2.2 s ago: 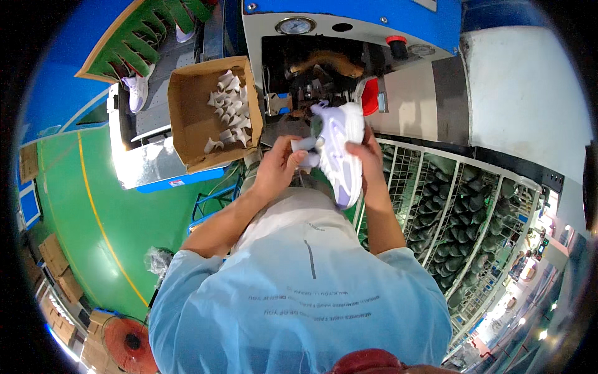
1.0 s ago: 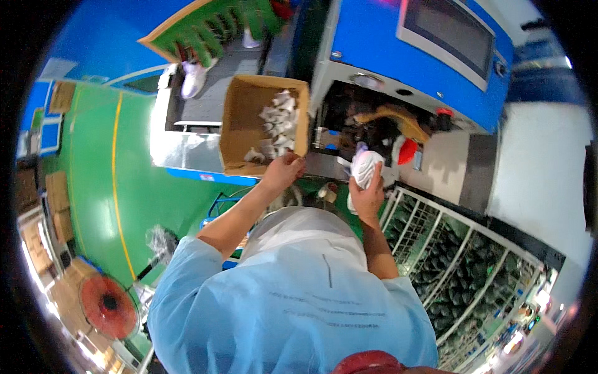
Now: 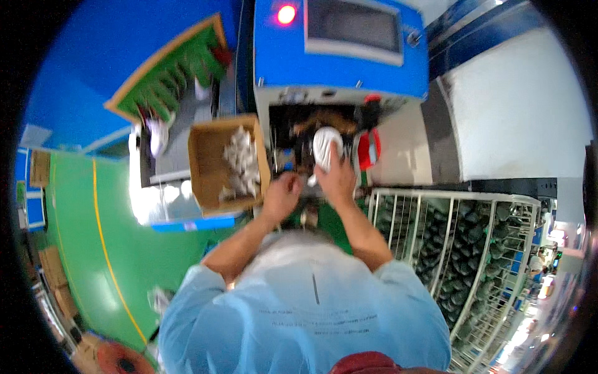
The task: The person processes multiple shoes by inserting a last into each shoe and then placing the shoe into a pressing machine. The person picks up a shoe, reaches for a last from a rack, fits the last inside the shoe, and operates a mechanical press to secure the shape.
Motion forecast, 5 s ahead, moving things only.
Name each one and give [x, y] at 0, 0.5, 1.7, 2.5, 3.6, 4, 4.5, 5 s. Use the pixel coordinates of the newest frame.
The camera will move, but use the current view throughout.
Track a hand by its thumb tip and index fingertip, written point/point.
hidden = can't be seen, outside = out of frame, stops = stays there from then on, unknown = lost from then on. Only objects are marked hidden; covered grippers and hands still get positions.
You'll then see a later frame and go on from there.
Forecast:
white and lavender sneaker: [327, 152] [328, 162] [286, 212] hidden [167, 204] stops
white and lavender sneaker: [158, 136] [158, 136] [158, 136] hidden [159, 135] [193, 154] [316, 206] [336, 213]
left hand: [298, 183]/[296, 179] [331, 138]/[320, 129] [283, 203]/[281, 202] [282, 224]/[281, 210] [170, 125]/[160, 126] [186, 165]/[194, 153] [292, 218]/[289, 214] [307, 194]/[309, 195]
right hand: [320, 166]/[336, 140] [309, 156]/[330, 145] [365, 238]/[376, 232] [413, 254]/[408, 256] [274, 100]/[297, 71] [249, 151]/[268, 109] [319, 191]/[307, 193] [339, 210]/[333, 179]

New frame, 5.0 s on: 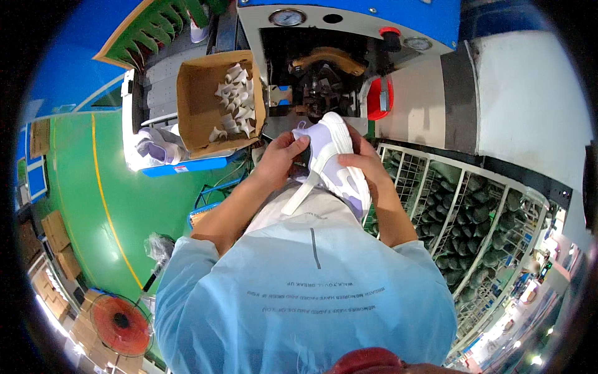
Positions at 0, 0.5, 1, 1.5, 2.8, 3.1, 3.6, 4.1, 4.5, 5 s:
white and lavender sneaker: [335, 164] [343, 112] [337, 119] [334, 150] [340, 99] [342, 105] [314, 177] [305, 176] [335, 197] [195, 138]
dark green shoe last: hidden hidden hidden [314, 127] hidden hidden [334, 116] [380, 204] [431, 245] hidden
left hand: [304, 138]/[307, 140] [313, 120]/[315, 121] [301, 130]/[301, 135] [287, 132]/[286, 139] [319, 123]/[322, 132] [312, 142]/[311, 148] [309, 164]/[313, 171] [289, 166]/[290, 164] [325, 191]/[319, 188] [176, 181]/[179, 161]
right hand: [339, 161]/[336, 124] [334, 104]/[359, 73] [327, 112]/[347, 78] [348, 144]/[337, 131] [326, 94]/[345, 65] [329, 108]/[357, 86] [338, 140]/[339, 134] [368, 213]/[380, 213] [432, 243]/[431, 250] [382, 212]/[385, 215]

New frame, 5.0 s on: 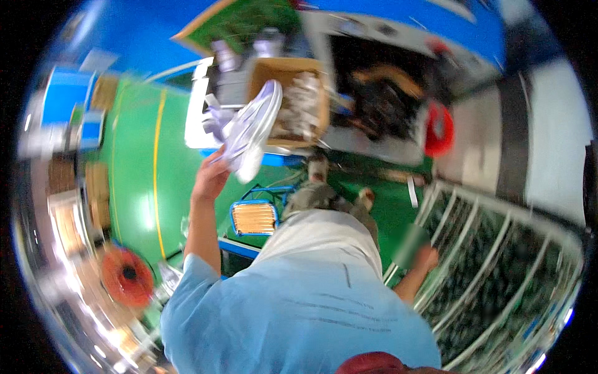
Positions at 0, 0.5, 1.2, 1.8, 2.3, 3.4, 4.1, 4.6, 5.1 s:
white and lavender sneaker: [215, 120] [207, 152] hidden hidden hidden hidden hidden hidden hidden
white and lavender sneaker: [250, 129] [226, 141] hidden hidden hidden hidden hidden hidden hidden
white and lavender sneaker: [268, 43] [268, 43] [268, 43] [268, 65] [245, 82] [383, 182] [394, 151] [382, 117] [385, 107]
dark green shoe last: hidden hidden hidden [270, 56] hidden [353, 175] [378, 135] hidden hidden
small curved white insert: hidden hidden hidden hidden hidden hidden [360, 162] [370, 136] [328, 114]
left hand: [226, 163]/[233, 148] [232, 160]/[229, 163] [210, 298]/[215, 302] [277, 72]/[270, 67] [244, 91]/[246, 87] [355, 157]/[361, 167] [355, 163]/[362, 154] [371, 134]/[380, 138] [330, 118]/[333, 128]
right hand: [424, 247]/[426, 251] [374, 156]/[378, 147] [328, 113]/[323, 102] [318, 31]/[341, 2] [307, 59]/[328, 26] [395, 189]/[390, 153] [403, 151]/[414, 128] [376, 117]/[397, 83] [376, 110]/[402, 83]

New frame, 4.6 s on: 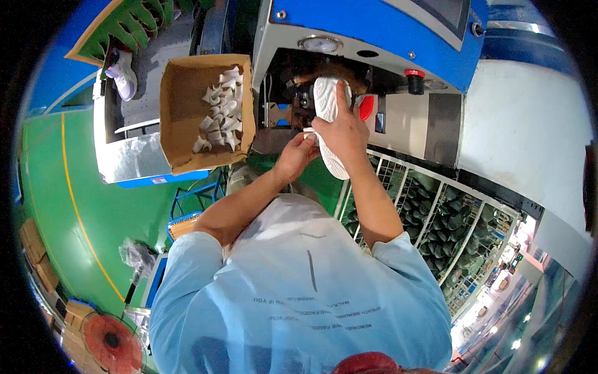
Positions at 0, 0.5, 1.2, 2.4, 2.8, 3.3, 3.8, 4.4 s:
white and lavender sneaker: [331, 124] [335, 115] [307, 211] [272, 217] [129, 177] [133, 170] [137, 163] [137, 163]
white and lavender sneaker: [123, 76] [123, 76] [123, 76] [123, 76] [123, 76] [118, 78] [146, 102] [343, 192]
small curved white insert: [309, 136] [269, 125] hidden hidden hidden hidden hidden hidden
left hand: [311, 135]/[318, 135] [276, 132]/[275, 139] [292, 181]/[296, 187] [221, 211]/[222, 195] [141, 179]/[137, 184] [126, 76]/[118, 82] [152, 125]/[155, 106] [283, 217]/[278, 222]
right hand: [321, 122]/[346, 83] [321, 114]/[354, 88] [323, 160]/[322, 146] [368, 230]/[372, 232] [378, 119]/[385, 101] [289, 34]/[332, 7] [237, 110]/[274, 62] [343, 178]/[327, 158]

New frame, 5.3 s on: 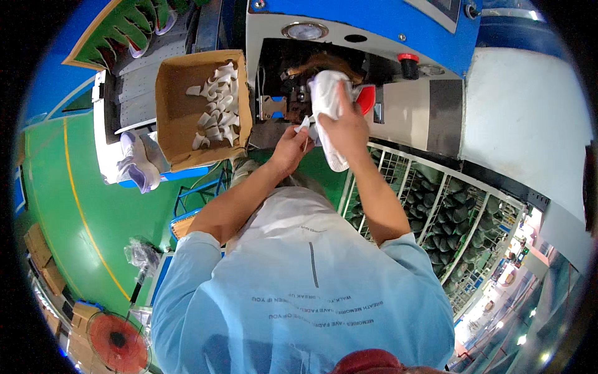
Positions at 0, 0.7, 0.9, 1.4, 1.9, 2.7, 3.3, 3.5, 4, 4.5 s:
white and lavender sneaker: [138, 162] [138, 162] [138, 162] [138, 162] [138, 162] [138, 162] [145, 254] [186, 342] hidden hidden
white and lavender sneaker: [331, 117] [333, 112] [338, 150] [275, 184] [325, 215] [138, 157] [159, 243] [187, 326] hidden hidden
white and lavender sneaker: [138, 45] [138, 45] [138, 45] [138, 45] [138, 45] [138, 45] [138, 45] [138, 45] [138, 45] [132, 77]
dark green shoe last: hidden hidden [324, 102] [312, 133] [381, 266] hidden hidden hidden hidden hidden
left hand: [305, 129]/[307, 128] [261, 133]/[261, 138] [298, 134]/[309, 151] [270, 175]/[269, 170] [312, 220]/[312, 204] [153, 194]/[149, 183] [174, 261]/[169, 262] [202, 338]/[205, 343] [155, 167]/[144, 161] [133, 71]/[128, 76]
right hand: [324, 119]/[347, 84] [325, 115]/[351, 93] [329, 172]/[348, 148] [307, 154]/[316, 135] [382, 263]/[385, 271] [363, 206]/[360, 204] [310, 134]/[309, 117] [290, 133]/[285, 116] [305, 6]/outside [304, 37]/[337, 2]

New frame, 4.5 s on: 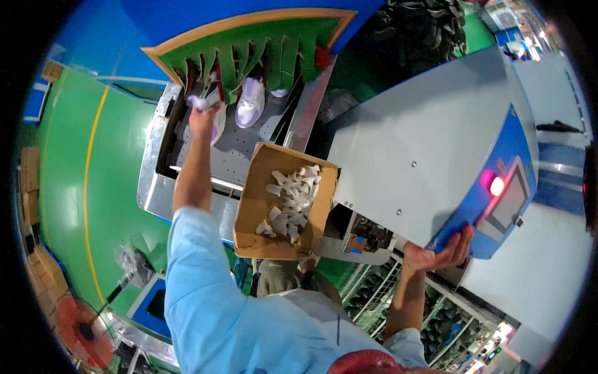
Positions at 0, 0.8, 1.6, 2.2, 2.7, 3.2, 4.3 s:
white and lavender sneaker: [211, 114] [363, 306] [392, 279] [392, 251] [394, 258] [391, 260] [375, 265]
dark green shoe last: hidden [338, 278] [387, 252] hidden hidden hidden hidden
small curved white insert: hidden hidden [364, 272] [337, 249] hidden hidden hidden
left hand: [213, 107]/[205, 107] [330, 308]/[326, 306] [363, 280]/[361, 272] [334, 253]/[332, 255] [323, 253]/[319, 251] [327, 267]/[322, 266] [410, 235]/[401, 217]
right hand: [432, 248]/[461, 231] [372, 287]/[355, 280] [398, 273]/[413, 250] [380, 245]/[410, 232] [385, 252]/[415, 244] [385, 256]/[411, 242] [376, 247]/[392, 239]

